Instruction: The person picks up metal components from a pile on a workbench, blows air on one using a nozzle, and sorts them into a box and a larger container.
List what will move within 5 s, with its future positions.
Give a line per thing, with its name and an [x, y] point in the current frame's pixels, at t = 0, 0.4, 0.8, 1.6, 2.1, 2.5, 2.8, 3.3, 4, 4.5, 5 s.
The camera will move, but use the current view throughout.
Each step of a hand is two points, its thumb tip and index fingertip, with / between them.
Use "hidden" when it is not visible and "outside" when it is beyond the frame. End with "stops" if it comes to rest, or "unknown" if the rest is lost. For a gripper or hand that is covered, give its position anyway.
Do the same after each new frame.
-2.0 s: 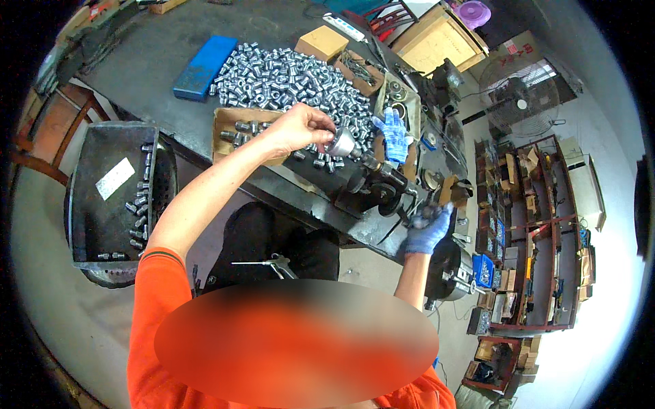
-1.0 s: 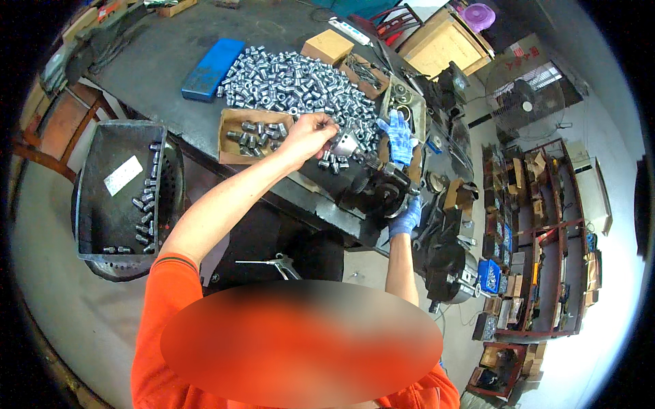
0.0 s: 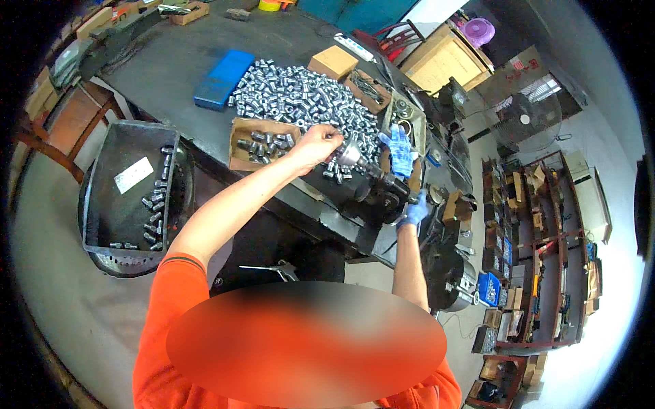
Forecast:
black hand-crank handle: [414, 199] [425, 229] [429, 196] [412, 235] [409, 233] [407, 232] [407, 233] [409, 232] [422, 196] [410, 210] [405, 226]
small steel fitting: [338, 141] [332, 139] [292, 128] hidden hidden hidden hidden hidden hidden hidden hidden
small steel fitting: [116, 245] [116, 245] [116, 245] [116, 245] [121, 236] [146, 196] [182, 152] [337, 144] stops
left hand: [344, 138]/[343, 143] [340, 139]/[339, 143] [285, 139]/[287, 128] [115, 237]/[115, 224] [119, 243]/[120, 234] [117, 240]/[112, 233] [182, 168]/[186, 158] [337, 144]/[338, 144] [339, 147]/[342, 145] [346, 142]/[342, 148] [345, 143]/[342, 145]
right hand: [422, 190]/[415, 190] [446, 221]/[437, 212] [439, 189]/[436, 184] [432, 224]/[420, 221] [428, 227]/[416, 224] [428, 224]/[415, 223] [426, 224]/[415, 223] [429, 222]/[415, 224] [437, 182]/[426, 184] [417, 200]/[409, 195] [422, 218]/[410, 214]

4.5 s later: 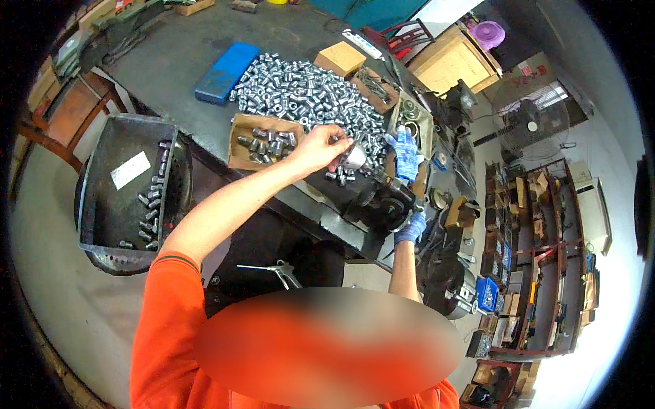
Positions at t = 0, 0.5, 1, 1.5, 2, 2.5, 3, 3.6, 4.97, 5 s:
black hand-crank handle: [413, 214] [408, 230] [443, 215] [436, 199] [411, 234] [410, 235] [407, 233] [408, 235] [433, 197] [435, 197]
small steel fitting: [341, 144] [343, 144] [342, 140] [293, 129] hidden hidden hidden hidden hidden hidden
small steel fitting: [127, 244] [127, 244] [127, 244] [127, 244] [130, 237] [133, 231] [181, 159] [345, 146] stops
left hand: [352, 142]/[348, 148] [351, 144]/[347, 145] [348, 140]/[345, 144] [302, 136]/[299, 125] [119, 242]/[125, 229] [126, 238]/[130, 228] [177, 169]/[182, 157] [345, 148]/[349, 147] [347, 142]/[347, 146] [345, 142]/[344, 146]
right hand: [421, 204]/[414, 198] [425, 222]/[413, 218] [462, 208]/[451, 203] [456, 191]/[447, 190] [430, 223]/[422, 214] [430, 225]/[421, 218] [429, 223]/[419, 216] [430, 228]/[415, 227] [453, 190]/[442, 189] [458, 193]/[447, 191]

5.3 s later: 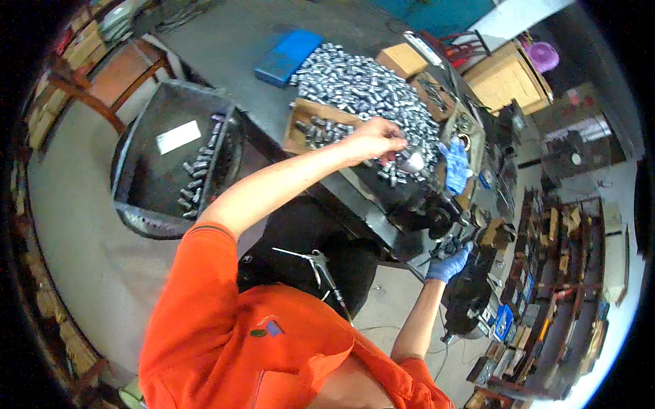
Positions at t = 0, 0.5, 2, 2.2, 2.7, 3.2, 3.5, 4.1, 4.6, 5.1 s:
black hand-crank handle: [447, 247] [475, 242] [448, 254] [472, 244] [449, 227] [444, 246] [450, 232] [451, 251] [481, 229] [450, 248]
left hand: [406, 144]/[403, 149] [298, 129]/[305, 111] [401, 152]/[406, 150] [399, 154]/[406, 151] [401, 150]/[403, 148] [405, 150]/[403, 154] [405, 146]/[397, 156] [407, 140]/[393, 154] [277, 111]/[275, 104] [210, 125]/[216, 116]
right hand: [469, 240]/[464, 232] [503, 238]/[489, 233] [474, 245]/[459, 242] [500, 236]/[486, 231] [461, 220]/[453, 212] [465, 237]/[452, 235] [460, 223]/[453, 217] [473, 242]/[468, 233] [503, 226]/[494, 218] [471, 242]/[458, 241]

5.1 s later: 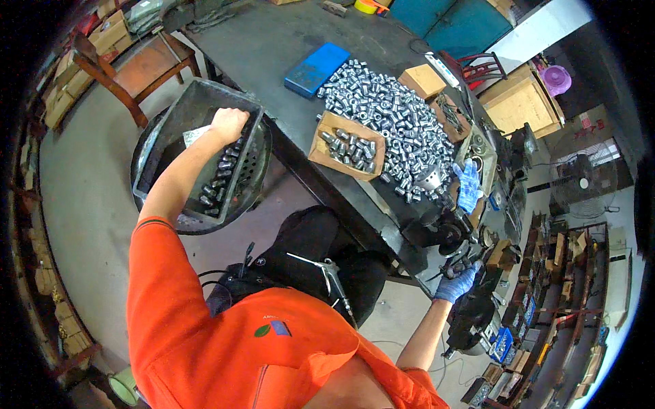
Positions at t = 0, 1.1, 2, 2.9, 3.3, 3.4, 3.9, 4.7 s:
black hand-crank handle: [457, 266] [456, 266] [482, 235] [485, 255] [469, 238] [480, 233] [452, 263] [450, 265]
small steel fitting: hidden [415, 161] [421, 166] [416, 166] [393, 149] [376, 140] hidden hidden
left hand: [235, 129]/[241, 121] [409, 160]/[411, 159] [418, 168]/[421, 165] [418, 165]/[417, 167] [396, 157]/[397, 154] [378, 150]/[384, 141] [242, 129]/[237, 124] [229, 137]/[233, 126]
right hand: [477, 261]/[465, 259] [477, 261]/[463, 259] [499, 226]/[489, 226] [505, 250]/[497, 245] [484, 231]/[478, 228] [498, 229]/[491, 226] [474, 259]/[462, 257] [473, 259]/[458, 254]

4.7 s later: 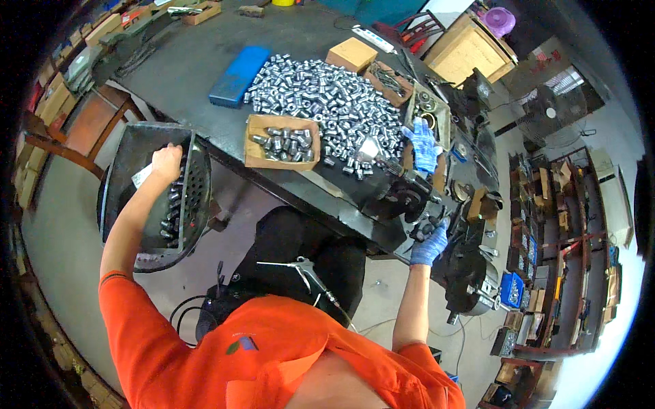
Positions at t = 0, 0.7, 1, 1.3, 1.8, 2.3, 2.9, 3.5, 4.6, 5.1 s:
black hand-crank handle: [426, 230] [427, 229] [428, 232] [437, 233] [450, 224] [451, 190] [446, 192] [427, 225] [428, 209] [428, 221]
small steel fitting: hidden [349, 140] [357, 140] [358, 139] [357, 143] [357, 140] [353, 138] [356, 137] [311, 128] hidden
left hand: [174, 168]/[175, 156] [340, 137]/[342, 134] [354, 144]/[356, 137] [358, 138]/[358, 143] [358, 141]/[360, 143] [356, 139]/[360, 141] [360, 132]/[357, 135] [363, 134]/[363, 135] [317, 135]/[310, 126] [180, 177]/[174, 172]
right hand: [447, 218]/[431, 218] [449, 219]/[433, 219] [451, 222]/[435, 221] [460, 219]/[446, 222] [473, 212]/[459, 213] [471, 179]/[460, 178] [468, 183]/[456, 179] [443, 215]/[435, 213] [439, 197]/[435, 195] [443, 208]/[433, 203]

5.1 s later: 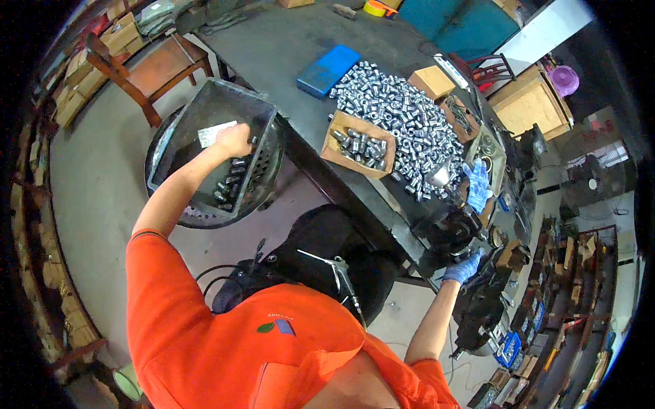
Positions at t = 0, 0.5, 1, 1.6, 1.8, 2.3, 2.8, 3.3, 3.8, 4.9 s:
black hand-crank handle: [463, 257] [460, 255] [460, 257] [459, 267] [463, 265] [495, 239] [465, 248] [456, 266] [477, 237] [457, 250]
small steel fitting: [251, 140] [250, 134] [385, 146] [427, 165] [429, 166] [428, 166] [428, 165] [424, 165] [430, 161] hidden
left hand: [247, 145]/[243, 139] [242, 136]/[241, 130] [375, 140]/[379, 138] [427, 166]/[430, 165] [427, 167]/[427, 167] [425, 168]/[431, 164] [429, 164]/[430, 166] [428, 165]/[427, 166] [433, 161]/[431, 163] [372, 126]/[367, 111]
right hand: [480, 248]/[472, 240] [477, 249]/[471, 244] [481, 256]/[474, 243] [483, 263]/[471, 259] [487, 263]/[473, 260] [519, 236]/[507, 233] [481, 242]/[472, 235] [477, 259]/[467, 256] [495, 228]/[485, 225] [339, 277]/[346, 281]

